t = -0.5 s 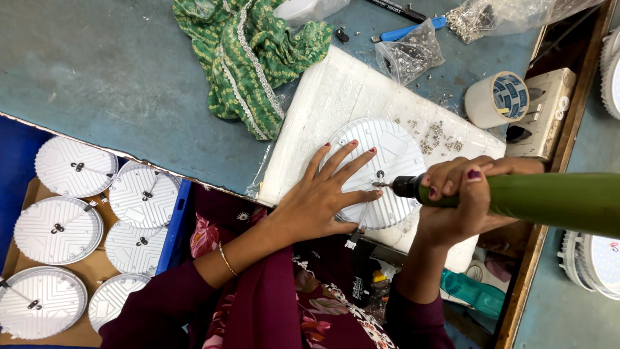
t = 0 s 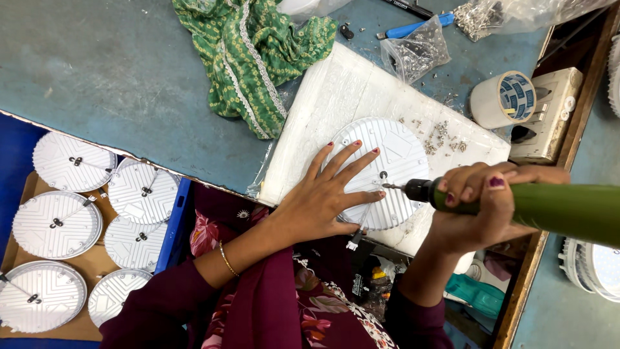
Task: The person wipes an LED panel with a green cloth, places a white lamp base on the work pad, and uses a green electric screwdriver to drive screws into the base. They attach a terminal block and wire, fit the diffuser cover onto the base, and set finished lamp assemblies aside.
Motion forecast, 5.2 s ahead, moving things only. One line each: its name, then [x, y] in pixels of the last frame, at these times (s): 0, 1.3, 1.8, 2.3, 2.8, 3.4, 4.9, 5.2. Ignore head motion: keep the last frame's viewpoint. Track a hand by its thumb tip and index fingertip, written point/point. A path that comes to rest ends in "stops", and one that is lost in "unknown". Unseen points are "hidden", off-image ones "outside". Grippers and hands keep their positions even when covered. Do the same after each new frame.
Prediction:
green electric screwdriver: [528, 204] outside outside stops
small clear plastic bag of clips: [415, 53] [415, 53] [405, 52] [418, 49] [422, 40] [397, 37] [423, 41] [423, 41]
bunch of black plastic clips: [414, 59] [414, 59] [413, 58] [413, 57] [387, 50] [383, 53] stops
left hand: [357, 231]/[382, 200] [355, 228]/[372, 205] [354, 227]/[372, 204] [354, 226]/[373, 202] [355, 225]/[373, 201] [356, 224]/[373, 201] [342, 204]/[368, 197] [373, 188]/[376, 179]
right hand: [494, 176]/[517, 176] outside [405, 35]/[430, 18] [432, 31]/[456, 22] [439, 19]/[462, 4] [376, 38]/[376, 27] [390, 194]/[389, 187] [391, 195]/[387, 187]

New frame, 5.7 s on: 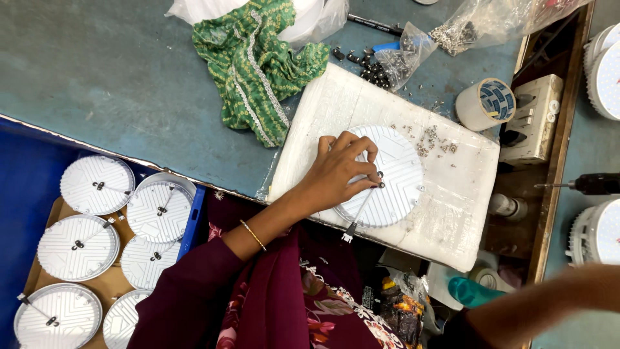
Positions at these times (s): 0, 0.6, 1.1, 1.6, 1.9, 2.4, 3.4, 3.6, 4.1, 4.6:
green electric screwdriver: [601, 183] [550, 196] [516, 188] [510, 187] [503, 195] [511, 186] [490, 184] [484, 178] [473, 169] [492, 181]
left hand: [374, 189]/[371, 186] [374, 188]/[371, 186] [374, 189]/[371, 185] [375, 189]/[372, 186] [375, 190]/[371, 183] [371, 192]/[370, 184] [372, 191]/[371, 183] [363, 170]/[380, 143] [349, 160]/[368, 125] [349, 157]/[367, 126]

